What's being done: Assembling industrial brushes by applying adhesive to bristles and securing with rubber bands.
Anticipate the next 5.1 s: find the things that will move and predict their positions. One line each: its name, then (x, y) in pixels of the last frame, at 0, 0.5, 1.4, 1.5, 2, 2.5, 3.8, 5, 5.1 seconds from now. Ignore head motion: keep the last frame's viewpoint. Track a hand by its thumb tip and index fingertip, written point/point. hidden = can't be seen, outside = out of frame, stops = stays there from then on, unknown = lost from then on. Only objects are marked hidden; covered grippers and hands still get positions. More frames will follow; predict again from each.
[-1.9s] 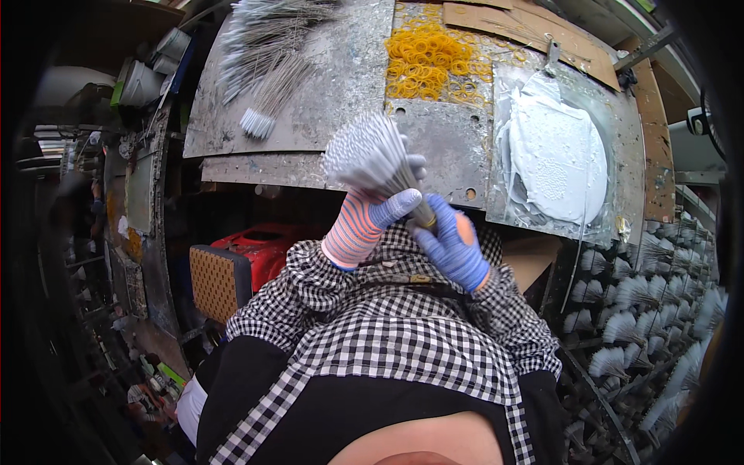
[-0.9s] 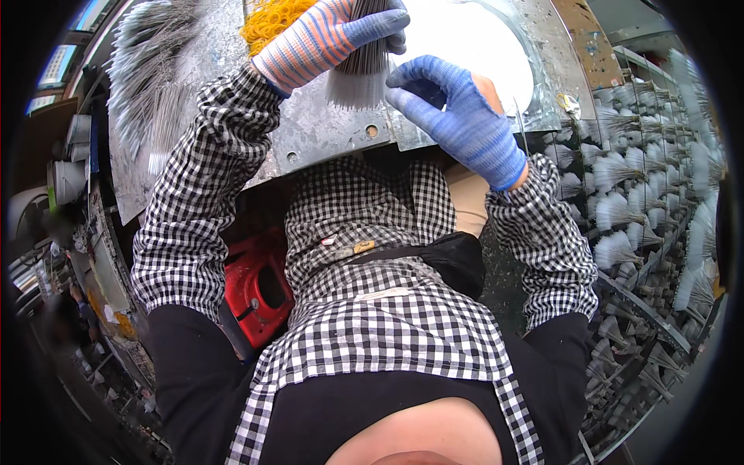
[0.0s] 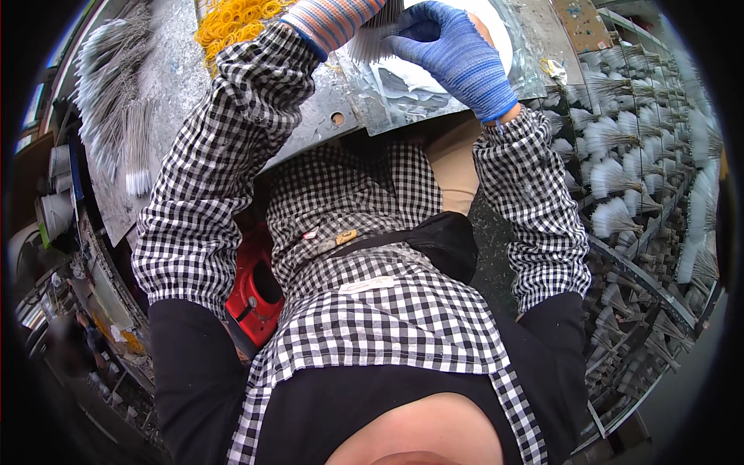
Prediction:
rubber-banded bundle of white-tipped wire brushes: (379, 19) (385, 27) (384, 25) (391, 26) (468, 25) (469, 30) outside (194, 204) (196, 204)
left hand: outside (409, 17)/outside outside outside (451, 21)/outside (449, 32)/(458, 9) (380, 13)/outside (171, 229)/(176, 208) (171, 228)/(178, 207)
right hand: (392, 42)/(404, 29) (406, 39)/(415, 31) (397, 36)/(409, 26) (404, 39)/(413, 28) (419, 48)/(434, 46) (418, 53)/(430, 51) (405, 45)/(411, 20) (290, 229)/(282, 219) (289, 230)/(282, 219)

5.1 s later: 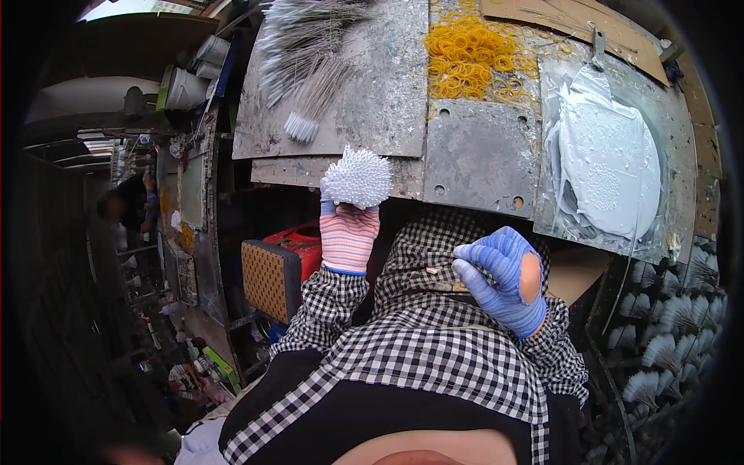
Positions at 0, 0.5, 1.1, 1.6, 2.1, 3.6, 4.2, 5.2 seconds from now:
rubber-banded bundle of white-tipped wire brushes: (356, 181) (364, 184) (396, 144) (486, 112) (509, 123) (625, 165) (621, 170) (622, 189)
left hand: (321, 185)/(337, 172) (325, 181)/(350, 165) (417, 153)/(393, 109) (511, 141)/(497, 81) (515, 167)/(518, 77) (622, 173)/(641, 170) (617, 172)/(634, 171) (614, 177)/(632, 183)
right hand: (460, 262)/(465, 253) (463, 262)/(465, 250) (477, 206)/(479, 193) (501, 189)/(507, 173) (532, 193)/(525, 178) (591, 175)/(598, 169) stops

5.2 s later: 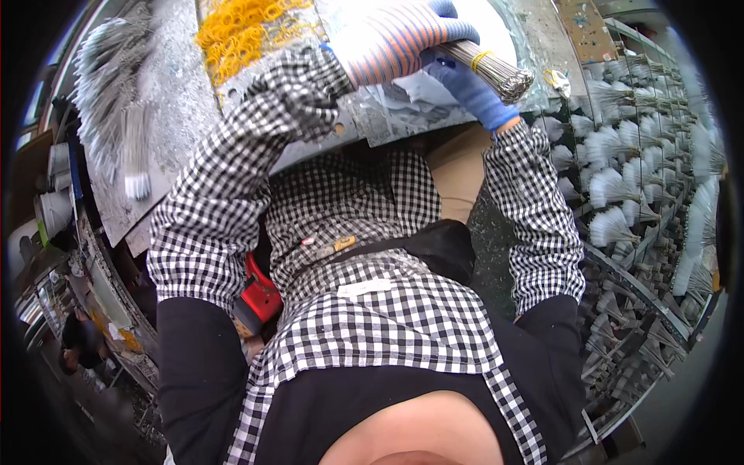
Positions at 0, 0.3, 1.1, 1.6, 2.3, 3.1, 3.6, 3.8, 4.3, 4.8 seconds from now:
rubber-banded bundle of white-tipped wire brushes: (465, 55) (229, 53) (190, 160) (187, 158) (233, 128) (250, 109) (295, 55) (363, 31) (463, 60) (455, 63)
left hand: (443, 45)/(468, 41) (214, 47)/(229, 26) (164, 181)/(171, 154) (185, 153)/(185, 129) (257, 128)/(239, 97) (273, 132)/(252, 68) (321, 82)/(300, 5) (400, 53)/outside (451, 47)/(470, 40) (441, 52)/(464, 43)
right hand: (415, 62)/(426, 48) (457, 86)/(466, 68) (339, 197)/(334, 181) (324, 160)/(318, 139) (271, 154)/(291, 117) (310, 142)/(292, 131) (339, 100)/(336, 82) (386, 74)/(390, 47) (428, 69)/(436, 52) (429, 69)/(437, 59)

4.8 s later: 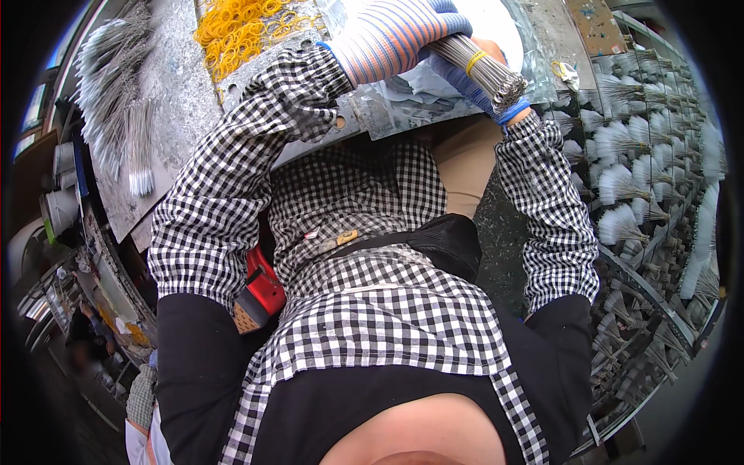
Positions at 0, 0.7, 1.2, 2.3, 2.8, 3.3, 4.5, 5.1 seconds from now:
rubber-banded bundle of white-tipped wire brushes: (459, 53) (197, 107) (177, 174) (180, 170) (174, 176) (57, 110) hidden hidden
left hand: (443, 42)/(467, 33) (160, 126)/(172, 91) (161, 196)/(162, 167) (150, 199)/(161, 163) (147, 190)/(157, 160) unknown
right hand: (433, 60)/(441, 50) (419, 113)/(417, 93) (344, 188)/(336, 175) (344, 188)/(336, 174) (337, 178)/(328, 165) unknown

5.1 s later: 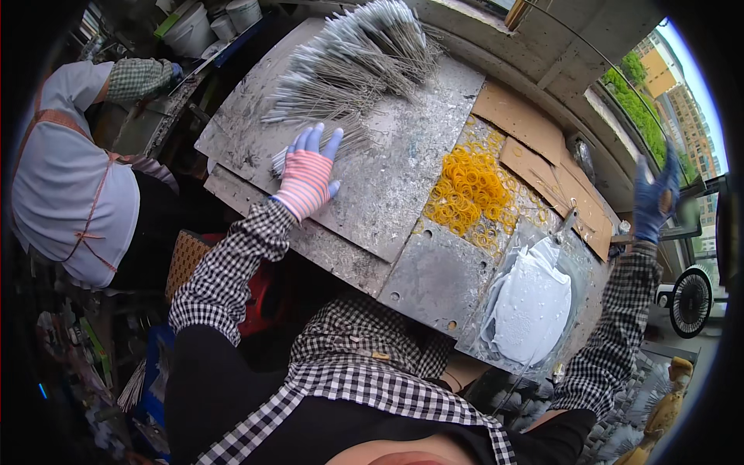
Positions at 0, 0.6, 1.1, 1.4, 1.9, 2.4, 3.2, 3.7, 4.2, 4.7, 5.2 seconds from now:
rubber-banded bundle of white-tipped wire brushes: (684, 209) (663, 188) stops
loose bunch of white-tipped wire brushes: (319, 149) (317, 108) (309, 114) (308, 123) (309, 135) (306, 167) (474, 227) (465, 263) (458, 282) (449, 303) (454, 301)
left hand: (332, 183)/(335, 128) (316, 119)/(336, 90) (308, 129)/(324, 107) (312, 138)/(324, 106) (307, 155)/(328, 127) (308, 182)/(319, 163) (435, 234)/(461, 196) (453, 268)/(465, 252) (429, 252)/(440, 231) (449, 276)/(454, 273) (448, 272)/(454, 270)
right hand: (643, 155)/(666, 139) (380, 99)/(374, 95) (359, 87)/(350, 77) (333, 105)/(325, 99) (349, 110)/(341, 107) (348, 109)/(355, 104) (448, 211)/(476, 147) (463, 306)/(486, 255) (384, 283)/(403, 228) (432, 342)/(448, 335) (488, 372)/(489, 375)

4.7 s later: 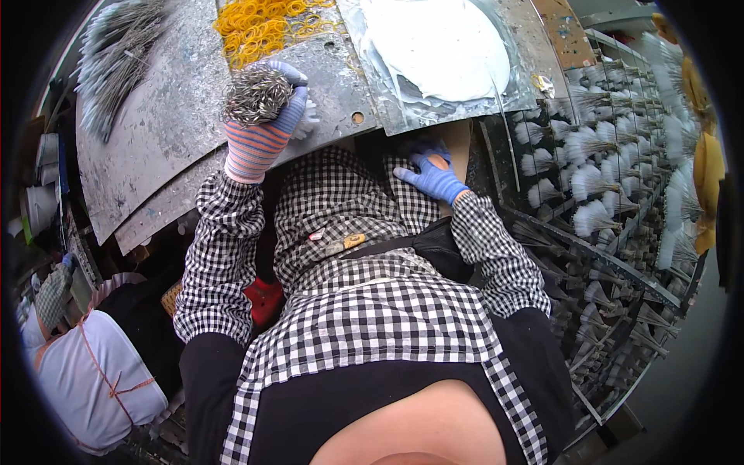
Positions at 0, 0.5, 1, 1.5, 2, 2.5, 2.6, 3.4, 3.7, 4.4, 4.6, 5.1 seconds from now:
loose bunch of white-tipped wire brushes: (267, 102) (268, 95) (260, 93) (275, 92) hidden hidden hidden hidden hidden hidden hidden (298, 81)
left hand: (301, 89)/(299, 80) (302, 87)/(302, 79) (296, 84)/(293, 73) (303, 91)/(290, 70) (315, 87)/(306, 61) (314, 100)/(306, 76) (310, 100)/(301, 77) (276, 107)/(267, 86) (280, 125)/(271, 103) (299, 97)/(290, 75) (296, 90)/(288, 68) (309, 136)/(293, 79)
right hand: (401, 166)/(411, 148) (489, 152)/(493, 154) (496, 159)/(499, 161) (435, 165)/(428, 147) (192, 143)/(203, 92) (192, 159)/(202, 114) (191, 166)/(204, 118) (159, 142)/(194, 100) (154, 201)/(141, 142) (154, 193)/(127, 127) (175, 146)/(144, 50) (304, 133)/(296, 85)

